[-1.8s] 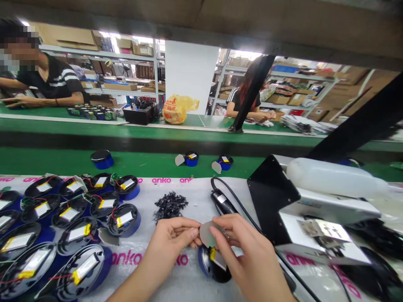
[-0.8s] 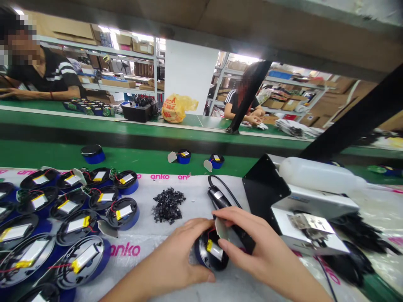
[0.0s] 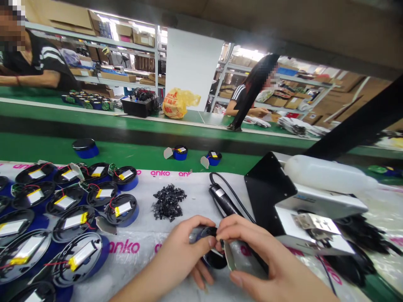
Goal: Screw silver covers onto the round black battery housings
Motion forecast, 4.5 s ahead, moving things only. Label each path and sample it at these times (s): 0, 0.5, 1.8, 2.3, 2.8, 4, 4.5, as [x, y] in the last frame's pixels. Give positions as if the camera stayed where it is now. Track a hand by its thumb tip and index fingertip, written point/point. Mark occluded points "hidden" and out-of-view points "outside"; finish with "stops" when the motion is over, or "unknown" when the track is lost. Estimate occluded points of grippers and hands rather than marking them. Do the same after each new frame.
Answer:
round blue and black battery housing: [212, 248] [207, 248] [210, 247] hidden hidden [228, 257] [225, 255]
silver-backed round circuit board: [229, 256] [215, 249] [214, 248] hidden hidden [230, 255] [230, 254]
round glossy black cover: hidden hidden hidden hidden outside [262, 271] [250, 266]
right hand: [237, 271]/[220, 248] [223, 257]/[203, 234] [220, 253]/[209, 243] [371, 270]/[342, 249] outside [250, 287]/[258, 240] [240, 286]/[243, 234]

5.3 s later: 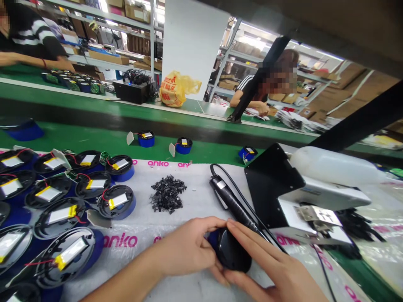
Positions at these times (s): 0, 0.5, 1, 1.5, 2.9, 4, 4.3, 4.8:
round blue and black battery housing: [224, 247] [224, 251] [229, 255] [230, 250] [226, 252] [230, 252] [238, 253] [232, 252]
black electric screwdriver: [236, 208] [236, 208] [236, 208] [229, 201] outside hidden hidden hidden
left hand: [215, 266]/[245, 234] [217, 265]/[246, 234] [240, 293]/[247, 240] [244, 246]/[239, 235] [241, 242]/[224, 228] [247, 248]/[240, 239] [243, 250]/[245, 235] [250, 296]/[243, 235]
right hand: [230, 266]/[229, 222] [232, 267]/[230, 226] [242, 268]/[231, 234] [250, 228]/[239, 204] outside unknown

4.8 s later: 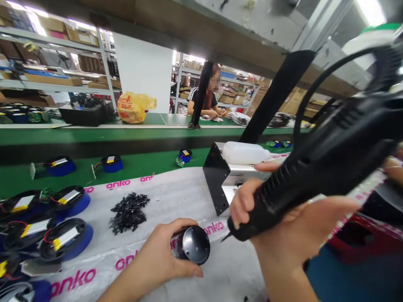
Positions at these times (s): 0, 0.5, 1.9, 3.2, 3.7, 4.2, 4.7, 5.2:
round blue and black battery housing: [190, 246] [190, 248] [190, 252] [122, 186] [36, 166] [10, 176] stops
round glossy black cover: [196, 244] [195, 248] [196, 253] [120, 183] [34, 159] outside stops
black electric screwdriver: [309, 172] [244, 175] [265, 173] hidden hidden [173, 200] [196, 198] [201, 215]
round blue and black battery housing: hidden hidden hidden hidden hidden hidden [182, 236] [173, 250]
left hand: [204, 277]/[199, 227] [206, 284]/[202, 232] [202, 295]/[201, 234] [130, 196]/[130, 175] [52, 157]/[50, 151] [27, 151]/[27, 142] [190, 261]/[195, 220] [181, 289]/[184, 225]
right hand: [352, 186]/[260, 167] [240, 214]/[204, 188] [267, 225]/[220, 179] unknown

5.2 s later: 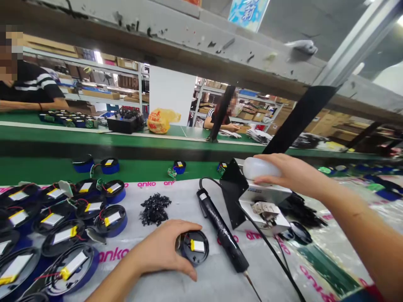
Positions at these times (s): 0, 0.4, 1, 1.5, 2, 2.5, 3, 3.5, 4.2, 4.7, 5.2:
round blue and black battery housing: [193, 247] [196, 259] [197, 261] [197, 261] [198, 260] [196, 252] stops
white plastic squeeze bottle: [261, 169] [265, 189] [276, 240] [266, 232] [262, 195] [260, 170] [265, 171] stops
silver-backed round circuit board: hidden hidden hidden hidden [177, 252] [183, 234] [189, 240] [192, 234] [190, 225] stops
left hand: [199, 280]/[202, 228] [201, 298]/[199, 247] [200, 292]/[203, 249] [201, 290]/[203, 250] [185, 283]/[207, 244] [193, 251]/[193, 222] [173, 200]/[177, 200] [178, 207]/[180, 210] [188, 207]/[186, 217] [190, 213]/[186, 222] [189, 209]/[184, 226]

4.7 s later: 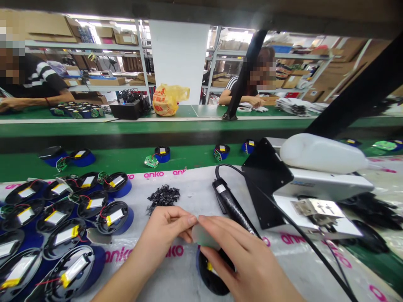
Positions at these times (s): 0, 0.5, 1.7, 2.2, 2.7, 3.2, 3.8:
round blue and black battery housing: [215, 270] [215, 270] [209, 263] [212, 262] [209, 258] [202, 266] [206, 261]
silver-backed round circuit board: [205, 236] [202, 237] [231, 277] [235, 284] [217, 267] [212, 265] [214, 260]
left hand: [203, 217]/[198, 226] [200, 213]/[196, 232] [219, 298]/[222, 237] [225, 254]/[225, 239] [222, 258]/[229, 241] outside/[233, 247] [215, 283]/[229, 241]
right hand: [211, 242]/[195, 223] [210, 245]/[195, 223] [233, 287]/[229, 259] [234, 290]/[230, 259] [229, 277]/[213, 253] [227, 280]/[205, 263] [227, 274]/[207, 265]

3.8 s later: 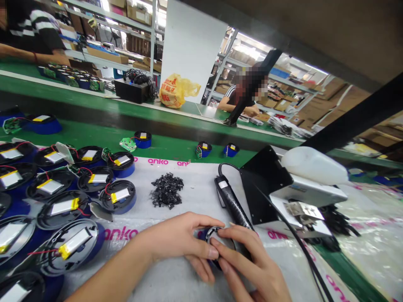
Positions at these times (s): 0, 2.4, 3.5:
left hand: [226, 262]/[232, 230] [230, 255]/[220, 235] [213, 256]/[227, 234]

